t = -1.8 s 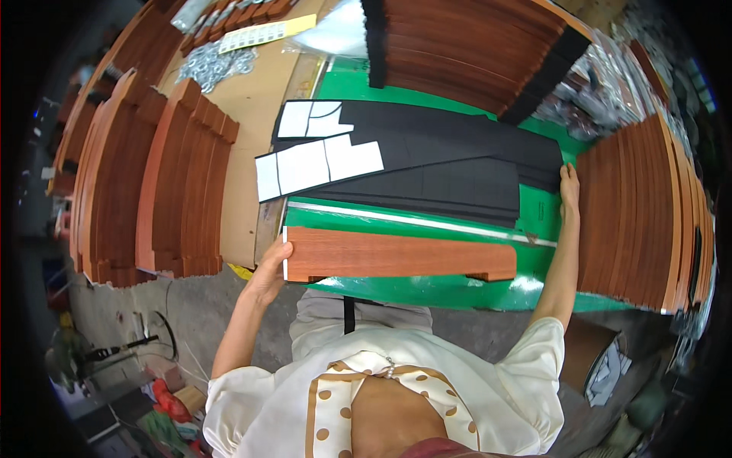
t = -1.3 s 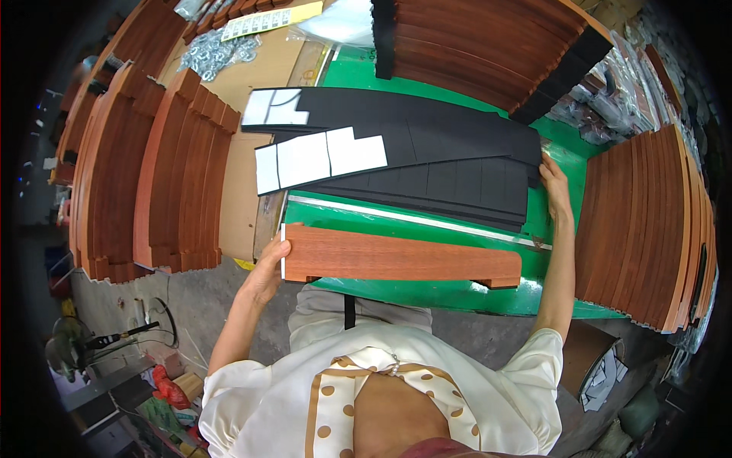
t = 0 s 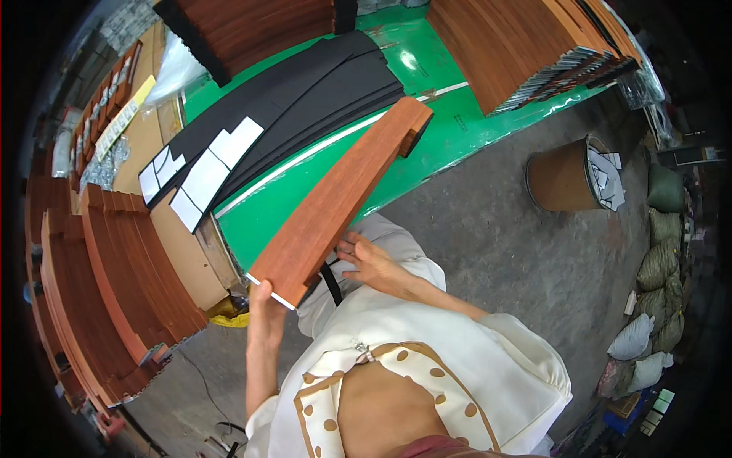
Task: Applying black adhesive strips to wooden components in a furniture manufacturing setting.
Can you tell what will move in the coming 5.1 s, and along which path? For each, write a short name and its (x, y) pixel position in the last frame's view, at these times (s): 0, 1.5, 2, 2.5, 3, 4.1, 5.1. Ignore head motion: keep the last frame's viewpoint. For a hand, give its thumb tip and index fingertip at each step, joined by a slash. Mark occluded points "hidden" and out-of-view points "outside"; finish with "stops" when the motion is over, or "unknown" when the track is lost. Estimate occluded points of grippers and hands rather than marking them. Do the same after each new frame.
small stack of wooden boards: (337, 197) (336, 194) (433, 79) (446, 58) (455, 52) (448, 54) (448, 54)
notched wooden board: hidden hidden hidden hidden hidden (108, 272) (328, 196)
left hand: (266, 281)/(270, 257) (237, 269)/(241, 253) (360, 11)/(352, 25) outside/(410, 10) outside/(423, 6) (131, 304)/(111, 304) (296, 233)/(295, 213)
right hand: (361, 241)/(343, 235) (432, 126)/(418, 142) (521, 163)/(499, 157) (492, 154)/(476, 150) (492, 141)/(482, 136) (320, 172)/(313, 179) (345, 190)/(332, 181)

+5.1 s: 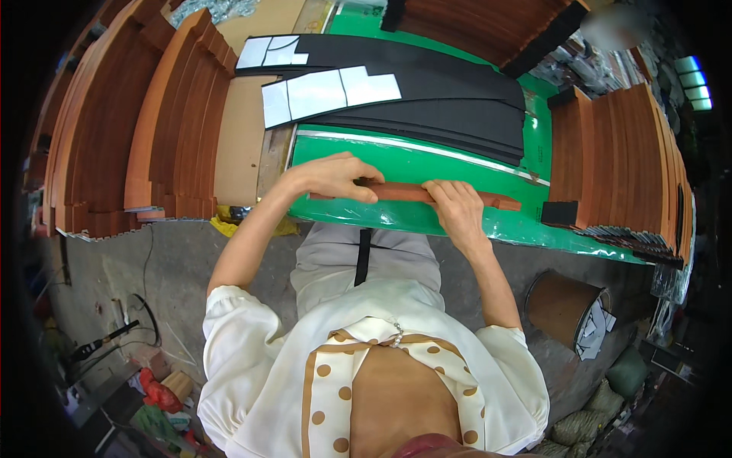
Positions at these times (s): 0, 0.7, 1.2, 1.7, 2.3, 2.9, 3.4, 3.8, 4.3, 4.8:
small black adhesive pad: hidden hidden hidden (410, 56) (430, 150) (509, 198) (494, 195) stops
left hand: (371, 204)/(376, 186) (342, 117)/(344, 103) (369, 121)/(376, 103) (367, 115)/(372, 103) (414, 139)/(421, 132) (467, 198)/(470, 183) (480, 197)/(479, 186) stops
right hand: (431, 200)/(429, 186) (425, 126)/(422, 113) (392, 84)/(391, 82) (413, 54)/(407, 59) (442, 148)/(429, 140) (502, 215)/(503, 201) (500, 202)/(502, 190) stops

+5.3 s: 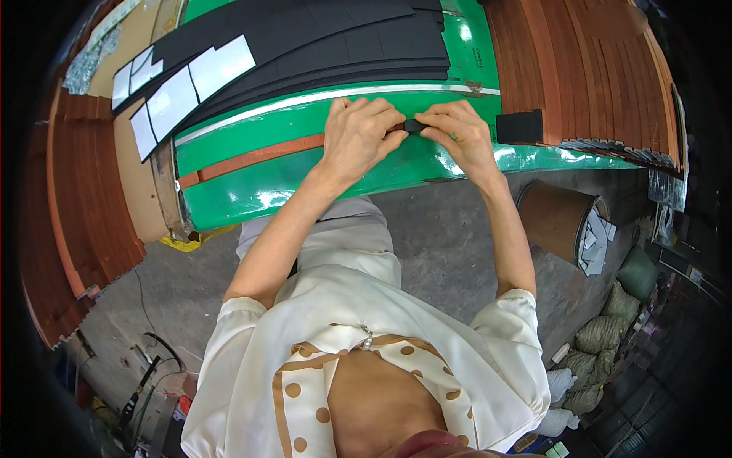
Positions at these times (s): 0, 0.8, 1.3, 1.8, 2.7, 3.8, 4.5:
small black adhesive pad: (413, 126) (422, 123) (423, 124) (431, 118) (422, 123) stops
small black adhesive pad: hidden hidden hidden hidden hidden (172, 44) (209, 208)
right hand: (426, 133)/(422, 114) (437, 128)/(440, 114) (436, 130)/(438, 115) (428, 115)/(434, 102) (455, 62)/(453, 54) (174, 40)/(179, 39) (217, 214)/(203, 209)

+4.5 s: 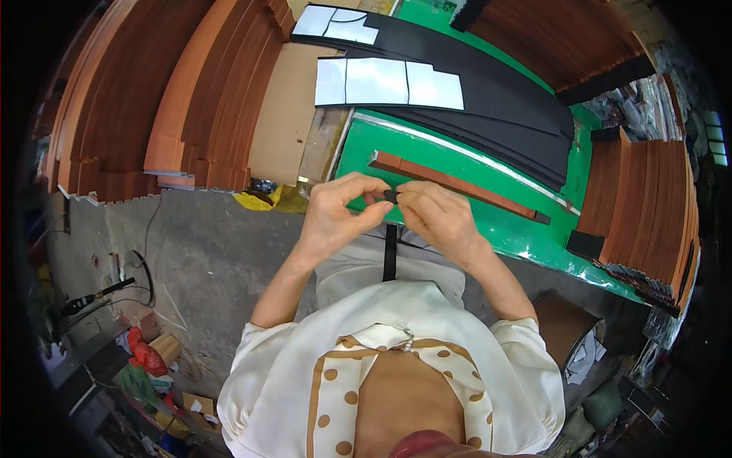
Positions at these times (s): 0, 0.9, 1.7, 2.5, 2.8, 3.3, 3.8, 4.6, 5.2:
notched wooden board: hidden hidden hidden hidden hidden hidden (205, 55) (225, 25) (458, 177)
small black adhesive pad: (542, 218) (542, 218) (542, 218) (542, 218) (542, 218) (542, 218) (532, 234) hidden hidden
small black adhesive pad: (391, 196) (397, 162) (394, 163) (396, 165) (386, 164) (389, 166) hidden hidden hidden
left hand: (384, 208)/(383, 188) (381, 171)/(381, 151) (381, 172)/(382, 153) (379, 169)/(385, 153) (381, 173)/(383, 153) (381, 162)/(378, 145) (375, 195)/(369, 163) (222, 85)/(194, 62) (410, 165)/(408, 156)
right hand: (403, 207)/(404, 197) (402, 172)/(404, 155) (397, 174)/(399, 159) (406, 174)/(409, 154) (402, 174)/(401, 160) (424, 167)/(426, 155) (540, 226)/(538, 218) (553, 214)/(552, 207) (486, 197)/(486, 186)

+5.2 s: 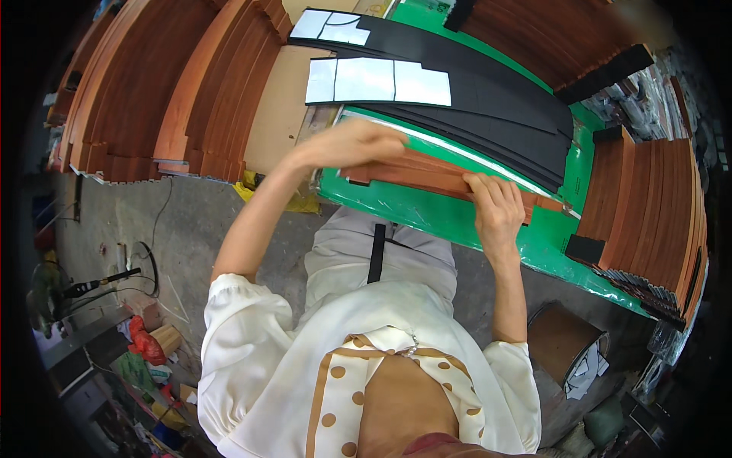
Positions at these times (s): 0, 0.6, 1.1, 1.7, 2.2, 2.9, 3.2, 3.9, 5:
small black adhesive pad: hidden hidden (430, 69) (463, 58) (482, 165) (541, 202) (536, 199) stops
left hand: (393, 155)/(395, 147) (360, 141)/(368, 114) (407, 113)/(420, 103) (411, 95)/(417, 88) (465, 168)/(466, 156) (518, 203)/(525, 183) (519, 202)/(520, 190) stops
right hand: (473, 190)/(472, 178) (471, 182)/(475, 151) (443, 77)/(441, 75) (471, 61)/(466, 62) (486, 185)/(496, 172) (545, 212)/(550, 202) (541, 208)/(546, 198) unknown

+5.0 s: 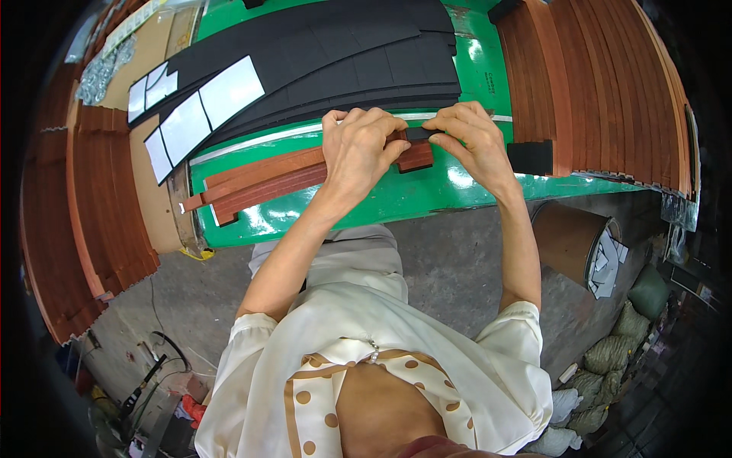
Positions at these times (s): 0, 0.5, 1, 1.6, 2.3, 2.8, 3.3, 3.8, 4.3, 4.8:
small black adhesive pad: hidden hidden hidden hidden hidden hidden hidden (196, 56) (175, 55) (162, 190)
left hand: (405, 145)/(399, 131) (404, 145)/(399, 131) (408, 145)/(402, 129) (408, 143)/(404, 129) (398, 147)/(414, 133) (372, 172)/(381, 136) (189, 106)/(185, 93) (203, 99)/(199, 93) (181, 100)/(181, 91) (171, 194)/(155, 184)
right hand: (436, 140)/(432, 125) (434, 138)/(429, 124) (433, 139)/(429, 125) (442, 137)/(440, 122) (426, 121)/(431, 110) (465, 108)/(466, 90) (202, 74)/(201, 72) (202, 71)/(203, 67) (179, 48)/(182, 52) (180, 194)/(176, 194)

